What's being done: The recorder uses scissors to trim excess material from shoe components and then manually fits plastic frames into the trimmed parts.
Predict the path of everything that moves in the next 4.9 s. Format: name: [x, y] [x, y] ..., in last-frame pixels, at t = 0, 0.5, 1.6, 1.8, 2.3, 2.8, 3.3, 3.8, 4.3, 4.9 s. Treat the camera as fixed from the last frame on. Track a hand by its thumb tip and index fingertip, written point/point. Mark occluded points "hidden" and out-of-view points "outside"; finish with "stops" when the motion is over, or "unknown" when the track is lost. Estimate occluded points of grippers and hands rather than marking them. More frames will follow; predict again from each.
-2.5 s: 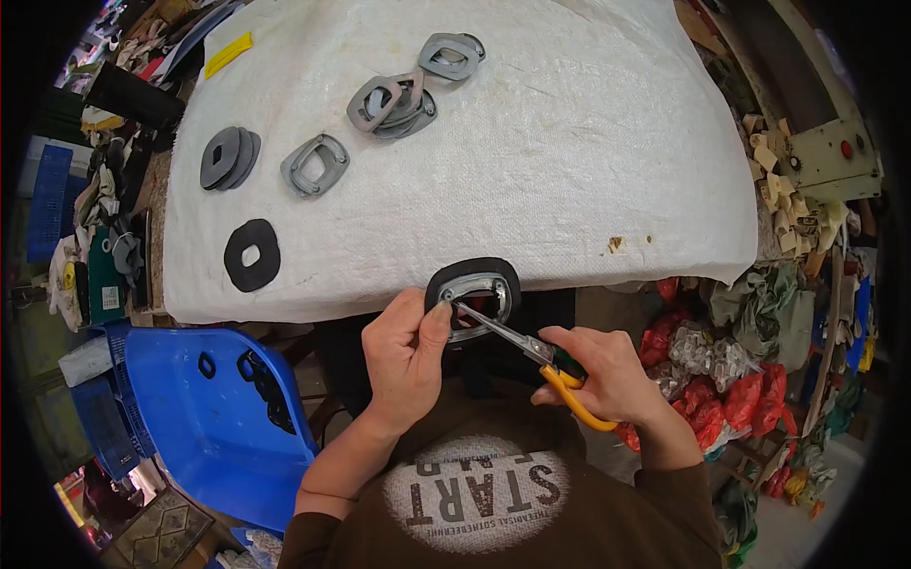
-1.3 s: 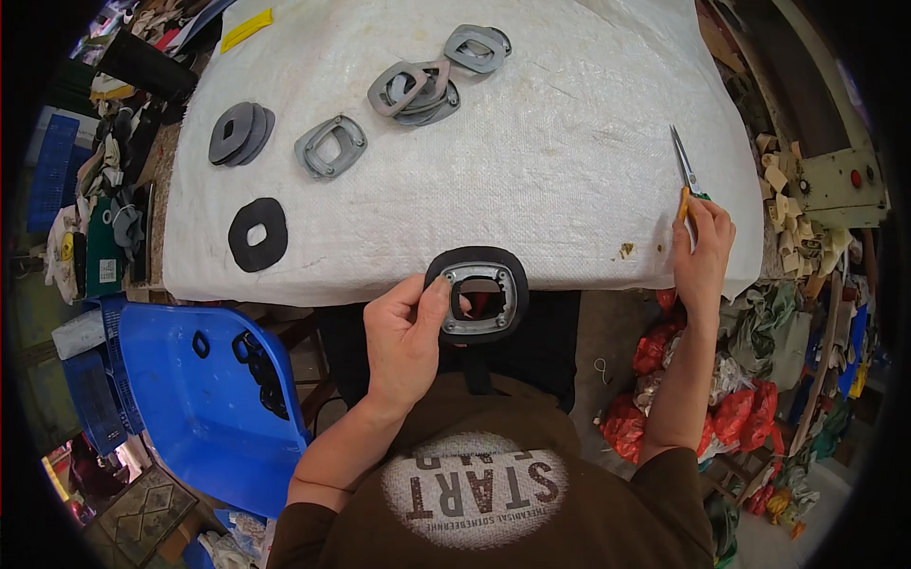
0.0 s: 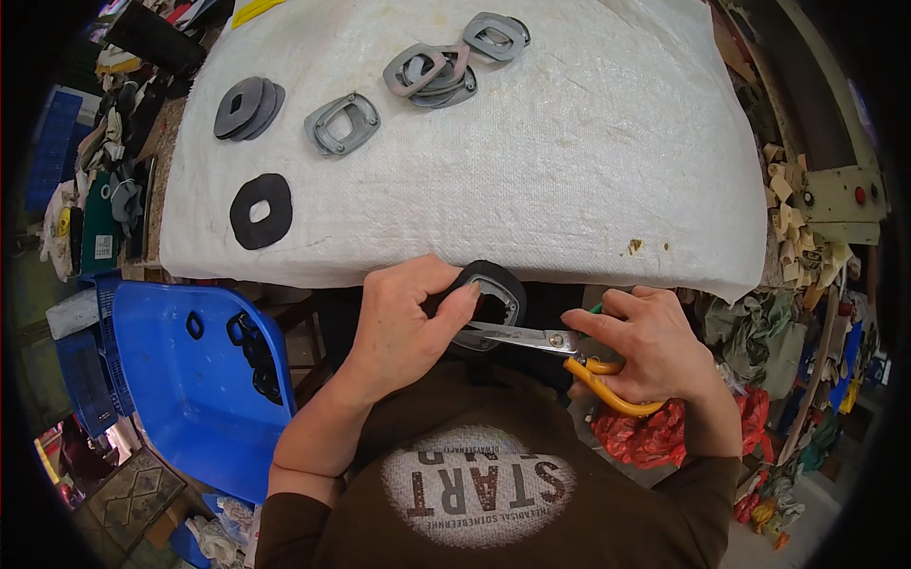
scissors with yellow and green handles: [567, 346] [567, 347] [655, 224] [689, 186] stops
black fabric ring with metal frame: [484, 303] [488, 305] [480, 288] [480, 279] [523, 275] [510, 287] [514, 282] [505, 287] [522, 295] [523, 290]
left hand: [469, 289]/[459, 289] [471, 293]/[461, 292] [460, 275]/[462, 289] [452, 255]/[467, 278] [493, 264]/[506, 272] [477, 275]/[498, 312] [472, 286]/[515, 280] [483, 286]/[486, 283] [499, 297]/[495, 298] [497, 283]/[502, 289]
right hand: [581, 385]/[579, 321] [581, 389]/[578, 323] [639, 286]/[652, 234] [687, 225]/[705, 193] [561, 265]/[564, 219] [545, 273]/[564, 218] [550, 264]/[581, 216] [540, 282]/[549, 234] [516, 285]/[544, 254] [530, 284]/[547, 255]

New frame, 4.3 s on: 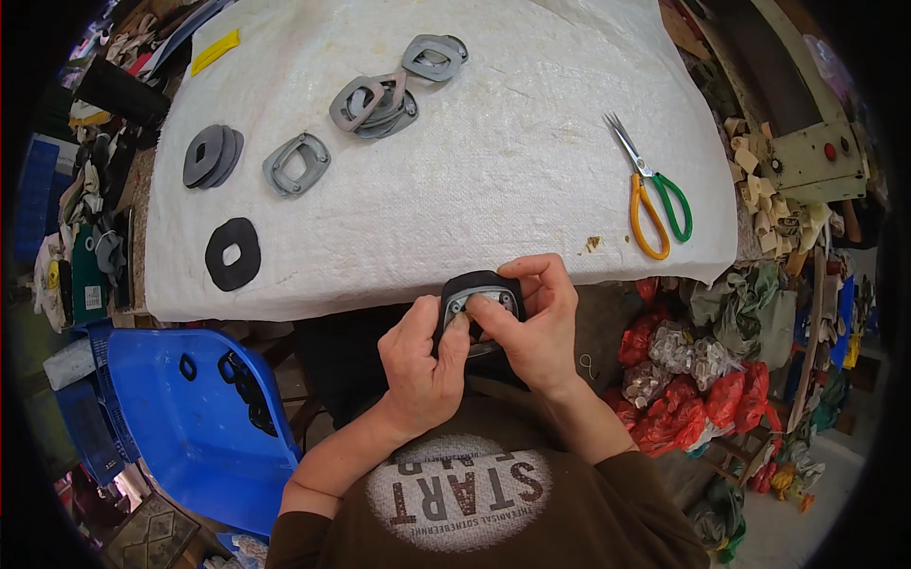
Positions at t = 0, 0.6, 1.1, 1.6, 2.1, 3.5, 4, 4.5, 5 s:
black fabric ring with metal frame: [480, 307] [481, 302] [474, 309] [481, 309] [467, 299] [406, 283] [406, 275] [409, 268] [411, 278]
left hand: [457, 312]/[455, 313] [454, 299]/[462, 304] [451, 300]/[465, 297] [451, 318]/[461, 316] [437, 307]/[441, 315] [382, 305]/[400, 286] [374, 292]/[395, 285] [372, 280]/[394, 269] [377, 288]/[401, 278]
right hand: [472, 299]/[498, 265] [487, 296]/[501, 266] [481, 307]/[494, 265] [473, 309]/[493, 260] [476, 290]/[490, 245] [424, 267]/[436, 222] [450, 265]/[449, 217] [524, 248]/[490, 192] [446, 344]/[427, 333]

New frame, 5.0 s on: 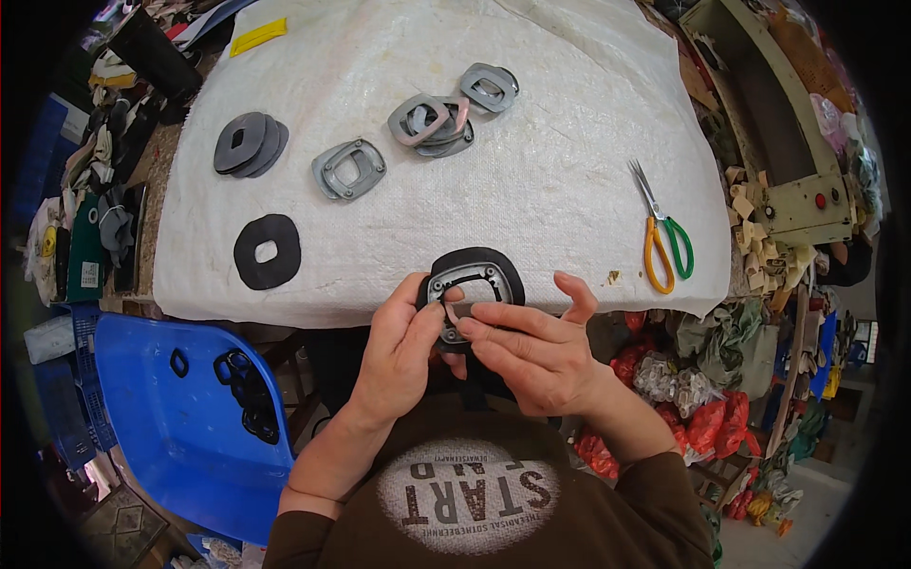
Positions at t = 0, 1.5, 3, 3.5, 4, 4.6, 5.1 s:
black fabric ring with metal frame: [471, 296] [482, 293] [492, 298] [498, 298] [505, 299] stops
left hand: [437, 302]/[459, 295] [450, 304]/[462, 295] [470, 324]/[469, 303] [477, 320]/[476, 305] [486, 329]/[480, 298] [470, 301]/[497, 298] [474, 302]/[500, 297]
right hand: [497, 358]/[486, 348] [512, 312]/[524, 259] [514, 298]/[532, 259] [520, 297]/[522, 256] [509, 300]/[519, 257] [516, 289]/[520, 257] [496, 316]/[512, 265]

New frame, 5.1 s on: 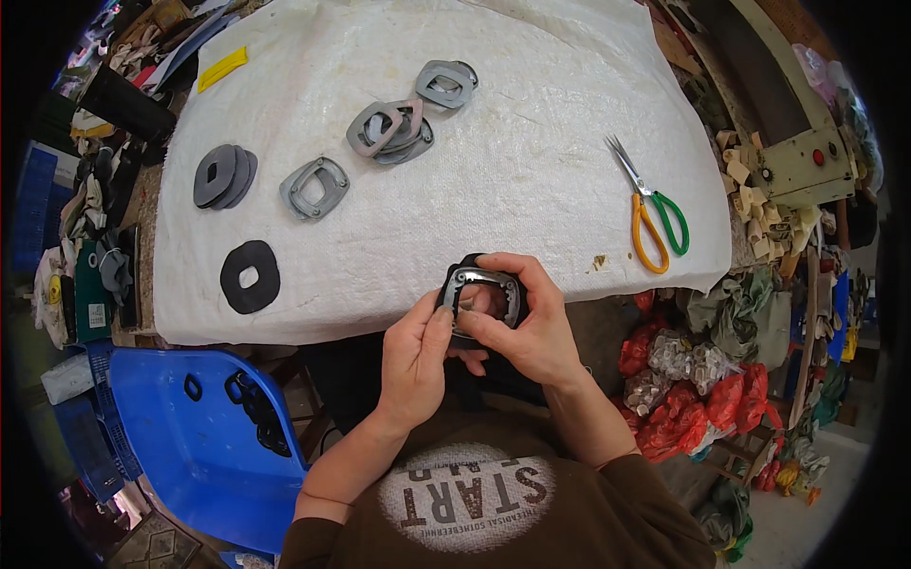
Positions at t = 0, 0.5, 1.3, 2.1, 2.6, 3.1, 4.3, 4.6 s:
black fabric ring with metal frame: [481, 300] [459, 297] [487, 352] [482, 297] [459, 315] [451, 322] [461, 335] [468, 342]
left hand: [443, 306]/[472, 298] [415, 296]/[450, 285] [457, 335]/[473, 342] [427, 310]/[464, 297] [440, 316]/[440, 309] [430, 319]/[431, 315] [448, 325]/[448, 331] [453, 332]/[457, 331]
right hand: [468, 317]/[481, 263] [518, 295]/[529, 223] [492, 309]/[483, 274] [502, 307]/[501, 297] [494, 302]/[495, 304] [492, 319]/[492, 319] [504, 319]/[499, 325] [509, 336]/[492, 331]

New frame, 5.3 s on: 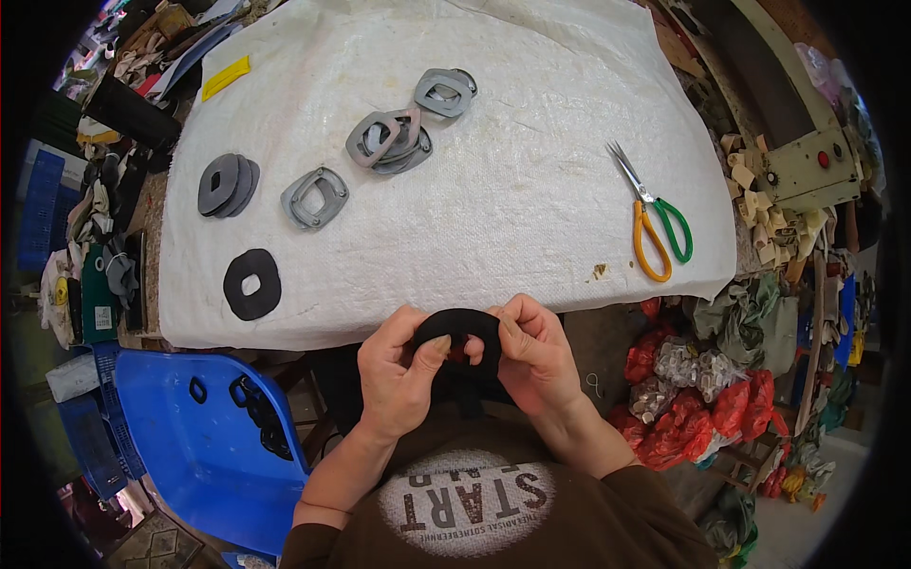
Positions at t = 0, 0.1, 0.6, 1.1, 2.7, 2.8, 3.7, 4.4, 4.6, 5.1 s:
left hand: [449, 339]/[450, 334] [449, 340]/[450, 335] [454, 345]/[462, 335] [456, 346]/[447, 330] [470, 353]/[470, 335] [470, 355]/[469, 336] [465, 346]/[456, 333] [449, 331]/[448, 317] [444, 329]/[449, 327] [448, 339]/[455, 339]
right hand: [505, 324]/[499, 328] [505, 330]/[500, 335] [512, 324]/[487, 313] [504, 330]/[501, 333] [505, 313]/[489, 309] [504, 321]/[491, 317] [501, 343]/[495, 323] [504, 321]/[498, 312] [509, 310]/[501, 308] [514, 330]/[509, 337]

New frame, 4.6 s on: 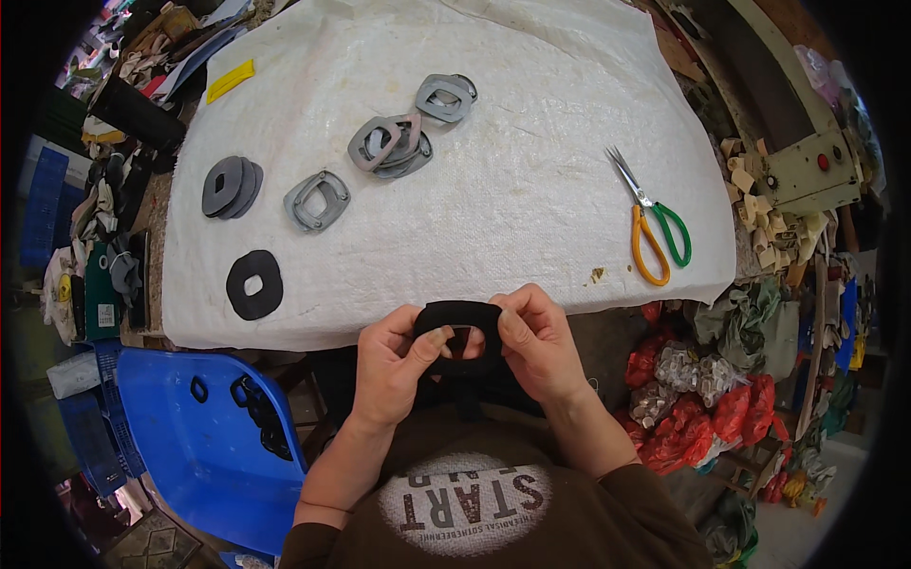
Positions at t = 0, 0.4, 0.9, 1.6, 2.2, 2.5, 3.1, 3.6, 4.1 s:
black fabric ring with metal frame: [460, 336] [463, 349] [463, 350] [460, 352] [454, 346] [454, 353] [454, 352] [474, 367] [465, 342]
left hand: [442, 330]/[447, 329] [445, 340]/[452, 340] [447, 342]/[457, 346] [448, 345]/[451, 344] [451, 347]/[452, 347] [458, 355]/[451, 342] [460, 355]/[455, 344] [471, 362]/[471, 348] [462, 347]/[458, 338]
right hand: [506, 312]/[498, 311] [510, 332]/[506, 339] [506, 339]/[492, 338] [505, 339]/[501, 346] [501, 338]/[493, 342] [496, 334]/[500, 343] [497, 334]/[488, 345] [488, 340]/[479, 352] [489, 343]/[485, 329]

